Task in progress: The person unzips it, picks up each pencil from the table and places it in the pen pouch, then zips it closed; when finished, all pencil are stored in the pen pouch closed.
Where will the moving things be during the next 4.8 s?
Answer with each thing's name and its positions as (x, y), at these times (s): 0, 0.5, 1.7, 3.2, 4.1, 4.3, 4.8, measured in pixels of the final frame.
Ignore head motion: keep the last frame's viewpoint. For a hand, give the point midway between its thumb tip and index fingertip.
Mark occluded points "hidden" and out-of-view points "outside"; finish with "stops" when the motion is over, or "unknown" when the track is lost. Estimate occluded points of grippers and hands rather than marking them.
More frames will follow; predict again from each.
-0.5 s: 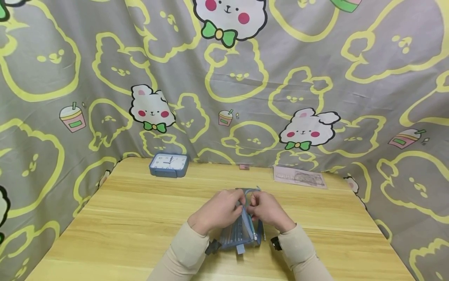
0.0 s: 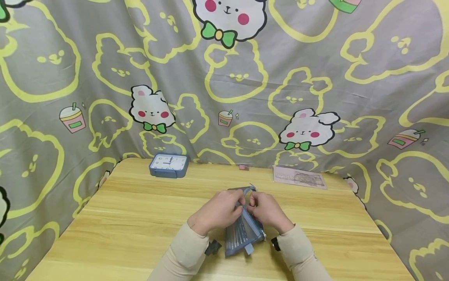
pale yellow pencil: (263, 227) (263, 227) (263, 227) (276, 194) (261, 218) (261, 216) (256, 222)
right hand: (250, 209) (250, 209) (271, 199) (281, 194) (261, 210) (260, 209) (256, 210)

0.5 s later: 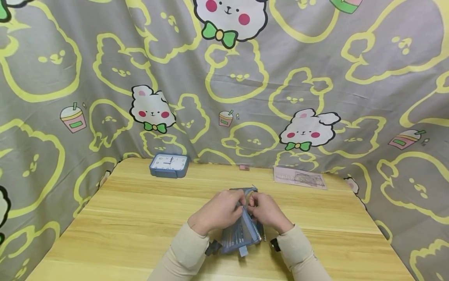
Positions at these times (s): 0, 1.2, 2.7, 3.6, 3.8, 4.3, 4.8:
pale yellow pencil: (264, 231) (264, 231) (277, 194) (262, 218) (262, 217) (257, 222) (257, 222)
right hand: (250, 209) (271, 199) (281, 194) (261, 210) (260, 209) (257, 210) (254, 209)

